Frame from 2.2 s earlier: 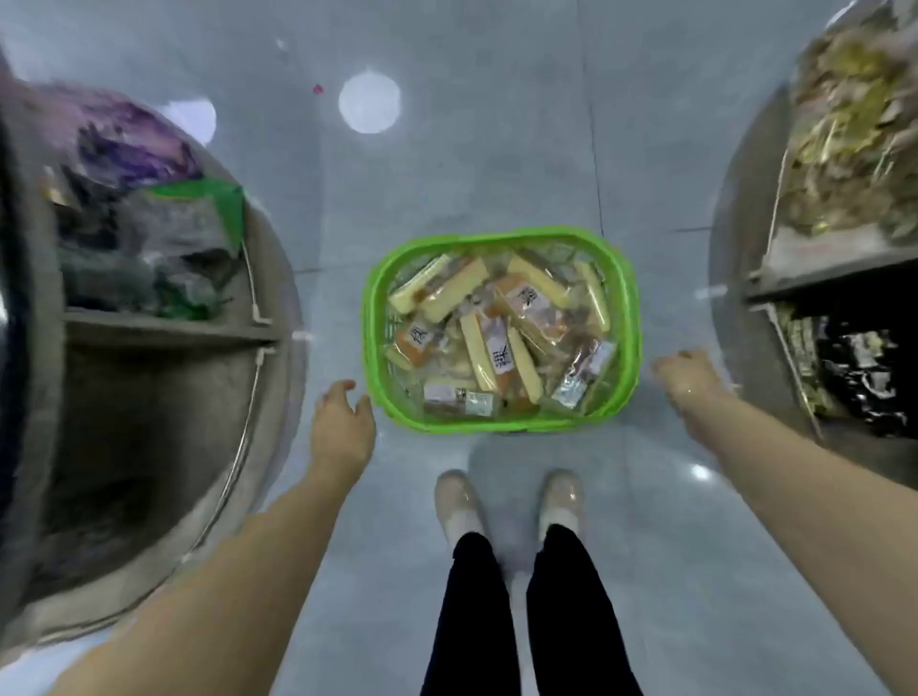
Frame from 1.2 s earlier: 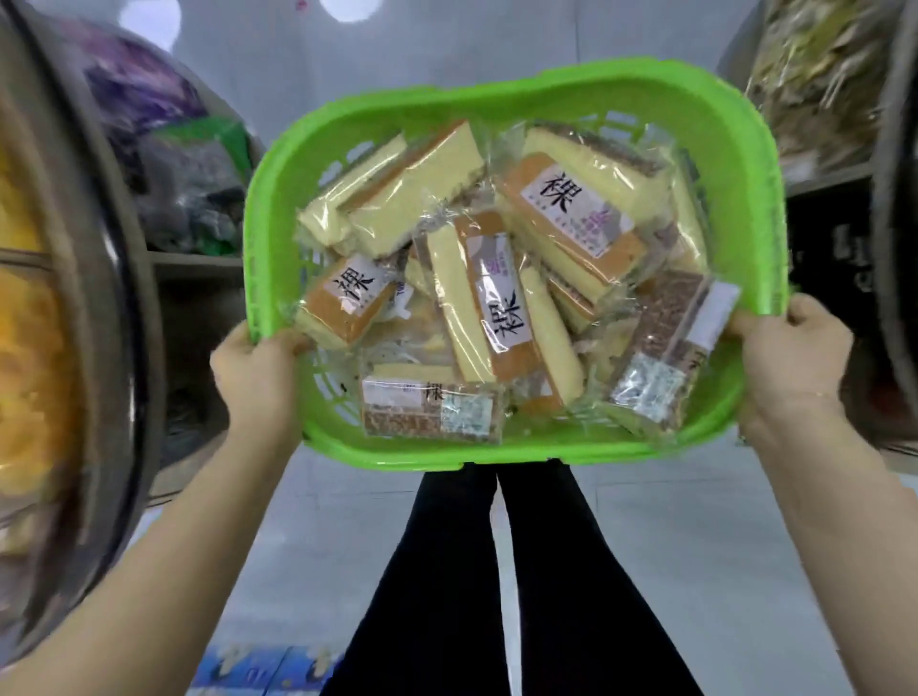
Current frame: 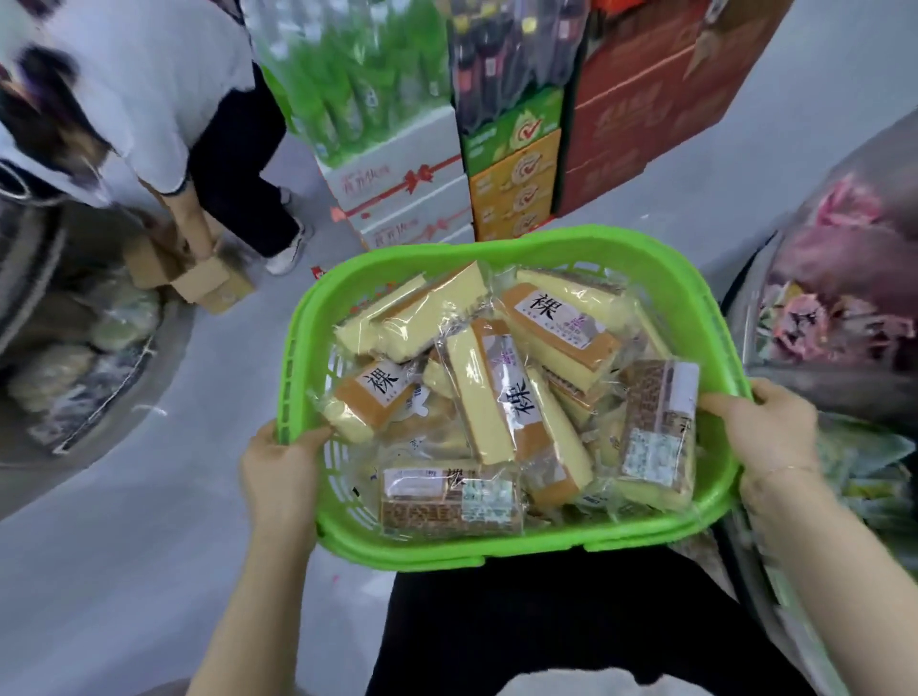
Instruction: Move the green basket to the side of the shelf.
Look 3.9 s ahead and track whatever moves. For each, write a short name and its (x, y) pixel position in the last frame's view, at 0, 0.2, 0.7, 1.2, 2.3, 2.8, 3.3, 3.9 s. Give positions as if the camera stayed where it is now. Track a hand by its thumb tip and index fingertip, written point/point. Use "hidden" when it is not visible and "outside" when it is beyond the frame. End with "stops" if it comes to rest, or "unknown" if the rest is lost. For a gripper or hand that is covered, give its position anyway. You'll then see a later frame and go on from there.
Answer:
green plastic basket: (514, 399) (504, 255) (615, 30) outside outside outside outside outside
left hand: (331, 426)/(320, 425) (342, 268)/(335, 271) (494, 16)/(496, 3) outside outside outside outside outside
right hand: (692, 396)/(702, 388) (671, 271)/(681, 262) (727, 110)/(743, 96) outside outside outside outside outside

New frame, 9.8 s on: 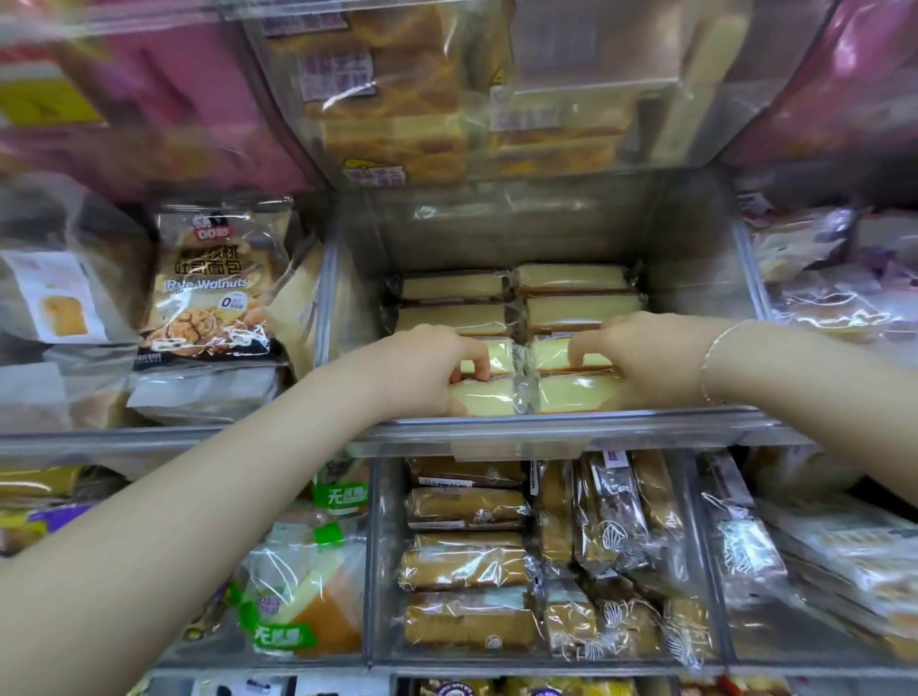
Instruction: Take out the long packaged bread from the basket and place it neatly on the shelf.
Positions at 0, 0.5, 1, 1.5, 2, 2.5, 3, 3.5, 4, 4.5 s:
long packaged bread: (581, 390) (560, 397) hidden hidden hidden hidden hidden hidden hidden hidden
left hand: (474, 415)/(491, 378) (464, 404)/(489, 342) outside outside outside outside outside outside outside outside
right hand: (593, 411)/(568, 370) (588, 390)/(561, 337) outside outside outside outside outside outside outside outside

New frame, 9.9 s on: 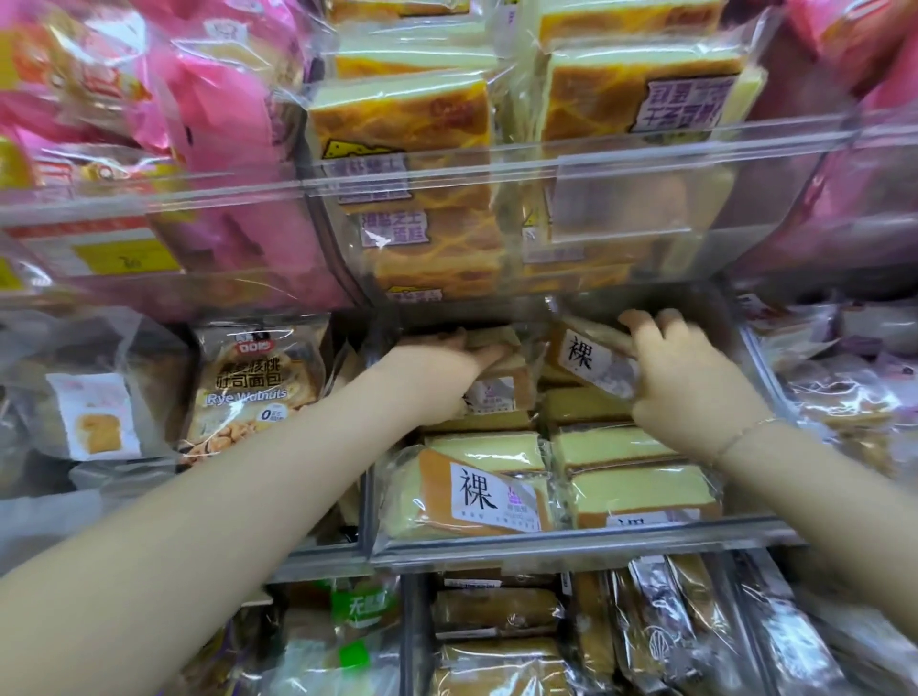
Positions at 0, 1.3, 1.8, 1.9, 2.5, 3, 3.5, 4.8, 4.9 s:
long packaged bread: (485, 390) (487, 398) (477, 403) (477, 403) (477, 403) (489, 389) (465, 374) (494, 373) (494, 373)
long packaged bread: (466, 497) (466, 497) (470, 491) (475, 490) (629, 446) (615, 373) (474, 427) (488, 430) (488, 428)
left hand: (461, 396)/(507, 337) (463, 400)/(506, 342) (475, 529)/(447, 473) (474, 525)/(460, 470) (532, 487)/(551, 360) (433, 362)/(460, 318) (422, 363)/(452, 341) (497, 462)/(470, 375) (496, 461)/(477, 372)
right hand: (632, 389)/(621, 320) (607, 353)/(574, 315) (490, 516)/(466, 471) (494, 522)/(470, 483) (653, 467)/(620, 418) (637, 375)/(625, 333) (488, 420)/(484, 352) (499, 399)/(517, 399) (500, 382)/(518, 395)

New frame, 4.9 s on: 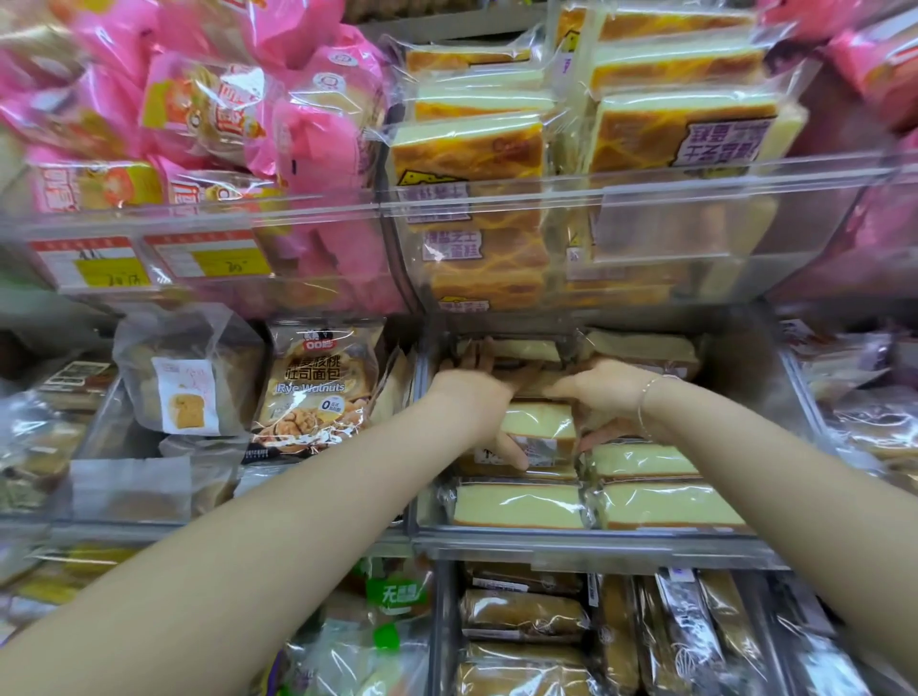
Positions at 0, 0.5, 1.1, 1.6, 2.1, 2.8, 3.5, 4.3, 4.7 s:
long packaged bread: (524, 435) (524, 442) hidden hidden hidden hidden hidden hidden (546, 467)
left hand: (530, 466)/(516, 381) (537, 466)/(524, 345) outside outside outside outside outside outside outside/(486, 647)
right hand: (538, 392)/(554, 405) (566, 375)/(578, 399) outside outside outside outside outside outside outside/(768, 682)

